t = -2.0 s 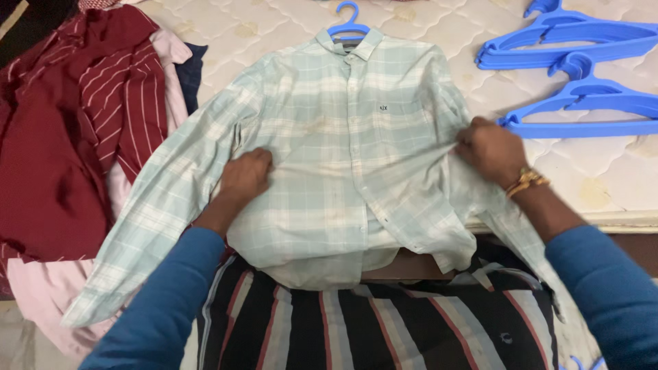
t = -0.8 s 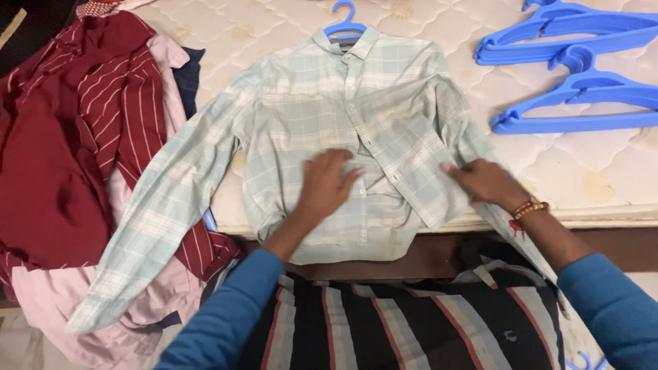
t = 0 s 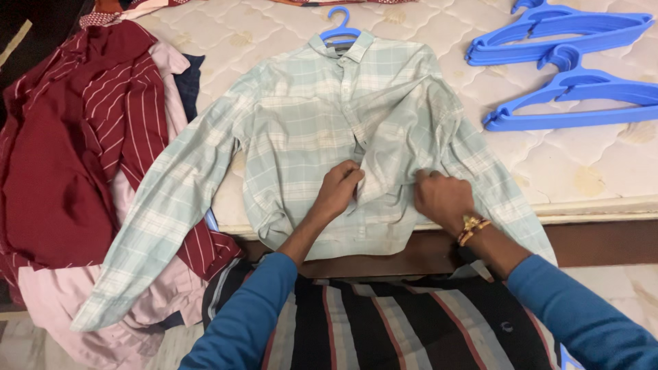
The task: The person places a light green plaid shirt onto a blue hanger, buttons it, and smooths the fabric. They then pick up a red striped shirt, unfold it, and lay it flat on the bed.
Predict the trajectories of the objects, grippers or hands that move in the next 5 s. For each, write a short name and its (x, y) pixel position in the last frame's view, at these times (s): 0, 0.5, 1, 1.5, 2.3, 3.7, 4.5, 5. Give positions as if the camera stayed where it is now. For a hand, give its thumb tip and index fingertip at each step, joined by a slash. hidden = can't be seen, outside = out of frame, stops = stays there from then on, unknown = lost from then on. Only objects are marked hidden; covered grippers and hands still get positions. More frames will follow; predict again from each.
left hand: (360, 172)/(361, 179) (391, 220)/(387, 224) (371, 200)/(354, 192) (361, 183)/(348, 186) (358, 161)/(352, 165) (357, 159)/(353, 173) (353, 160)/(349, 170) (354, 182)/(351, 178)
right hand: (419, 188)/(428, 184) (509, 237)/(522, 249) (392, 179)/(393, 167) (370, 165)/(377, 156) (366, 164)/(367, 162) (358, 168)/(359, 168) (362, 164)/(360, 169) (365, 181)/(366, 170)

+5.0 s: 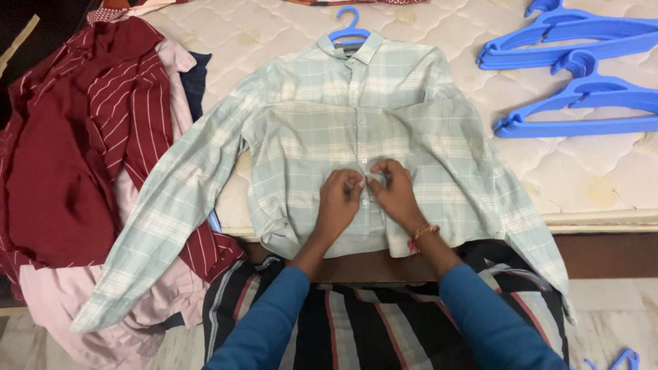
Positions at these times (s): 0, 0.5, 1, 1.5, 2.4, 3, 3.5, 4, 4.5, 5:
light green plaid shirt: (355, 146) (355, 149) (356, 144) (354, 145) (355, 145) (352, 146) (352, 147) (353, 146) (354, 160) (353, 164)
left hand: (362, 182)/(358, 178) (365, 205)/(360, 204) (363, 198)/(361, 197) (361, 195)/(360, 193) (363, 196)/(358, 198) (364, 201)/(356, 194) (304, 195)/(282, 175) (250, 197)/(240, 205) (237, 246)/(240, 221) (250, 233)/(243, 230)
right hand: (372, 181)/(374, 170) (382, 203)/(384, 198) (373, 198)/(370, 193) (371, 201)/(366, 196) (365, 204)/(367, 203) (369, 200)/(366, 205) (407, 201)/(406, 193) (486, 179)/(500, 180) (517, 194)/(514, 192) (489, 241)/(501, 236)

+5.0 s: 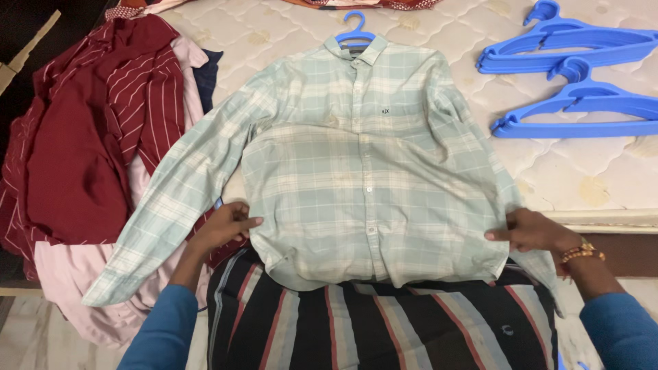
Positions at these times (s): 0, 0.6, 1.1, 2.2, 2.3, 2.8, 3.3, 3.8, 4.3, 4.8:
left hand: (260, 222)/(253, 219) (253, 185)/(242, 194) (257, 177)/(253, 179) (309, 174)/(293, 137) (306, 170)/(291, 138) (334, 148)/(327, 133) (457, 112)/(461, 96) (457, 160)/(462, 132) (439, 180)/(444, 142) (298, 158)/(287, 129)
right hand: (490, 237)/(501, 233) (515, 187)/(524, 189) (489, 150)/(498, 154) (408, 169)/(428, 124) (418, 166)/(434, 124) (496, 149)/(504, 148) (515, 139)/(521, 151) (502, 166)/(513, 157) (463, 164)/(478, 132) (431, 152)/(440, 131)

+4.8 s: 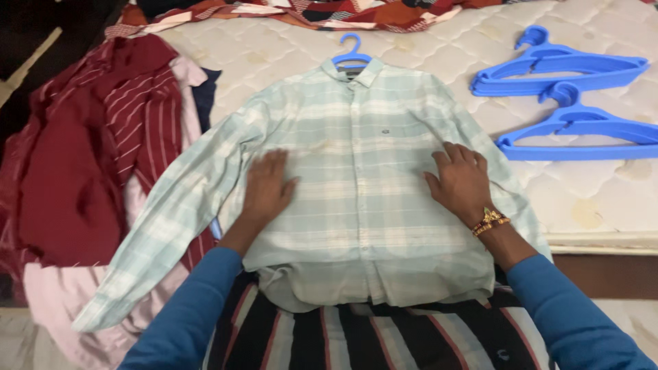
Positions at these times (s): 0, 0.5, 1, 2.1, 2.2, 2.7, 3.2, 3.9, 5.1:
red striped shirt: (93, 149) (93, 149) (93, 149) (113, 147) (115, 149) (109, 146) (118, 171) (113, 185) (151, 230)
left hand: (294, 180)/(283, 151) (186, 196)/(168, 195) (205, 231)/(187, 234) (115, 154)/(112, 161) (116, 150)/(115, 158) (172, 194)/(156, 204) (148, 163)/(134, 164) (135, 174)/(115, 166) (112, 182)/(52, 159)
right hand: (427, 177)/(437, 157) (361, 186)/(366, 171) (353, 183)/(361, 175) (231, 159)/(228, 125) (229, 157)/(228, 125) (171, 130)/(188, 134) (194, 159)/(187, 147) (190, 211)/(207, 186) (214, 197)/(222, 197)

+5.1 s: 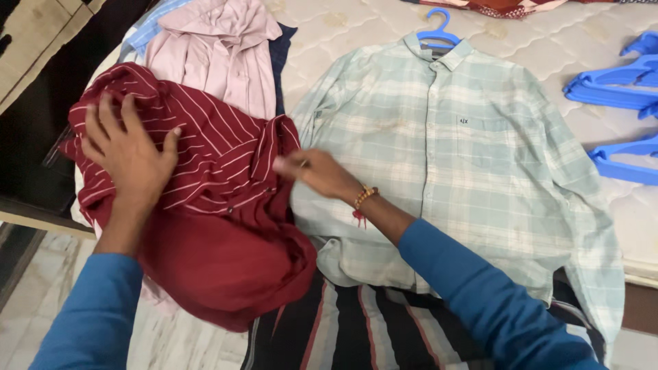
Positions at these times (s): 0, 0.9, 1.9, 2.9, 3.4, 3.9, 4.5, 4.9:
red striped shirt: (200, 190) (215, 212) (326, 223) (522, 176) (417, 204) (416, 202) (438, 191) (447, 188)
left hand: (178, 134)/(126, 99) (244, 177)/(236, 144) (378, 132)/(385, 138) outside (385, 143)/(366, 123) (365, 131)/(367, 139) (346, 110)/(341, 95) (349, 77)/(335, 59)
right hand: (280, 169)/(284, 170) (284, 168)/(295, 157) (328, 242)/(314, 249) (558, 218)/(524, 174) (496, 200)/(498, 201) (463, 160)/(465, 149) (557, 136)/(556, 123) (581, 96)/(586, 85)

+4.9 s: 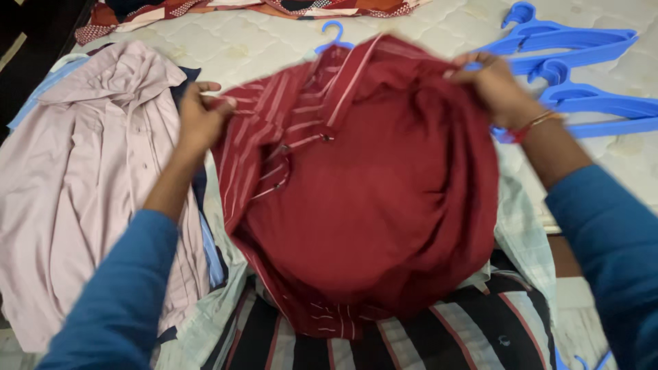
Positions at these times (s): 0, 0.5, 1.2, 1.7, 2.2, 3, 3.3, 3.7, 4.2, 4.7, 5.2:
red striped shirt: (360, 185) (358, 206) (342, 208) (337, 214) (319, 213) (319, 203) (324, 202) (325, 205) (331, 205) (335, 206) (341, 211)
left hand: (237, 101)/(220, 86) (305, 196)/(288, 174) (338, 186)/(320, 197) (388, 171)/(359, 167) (323, 123)/(337, 137) (272, 127)/(284, 122) (275, 127)/(286, 126) (281, 136)/(292, 135) (280, 140)/(292, 139) (287, 144)/(298, 140) (362, 143)/(363, 151)
right hand: (452, 75)/(455, 63) (421, 147)/(450, 139) (408, 163)/(407, 162) (417, 173)/(434, 178) (407, 206)/(410, 191) (430, 157)/(432, 159) (483, 99)/(473, 100) (460, 172)/(462, 177) (482, 168)/(482, 164) (576, 153)/(550, 159) (515, 218)/(517, 204)

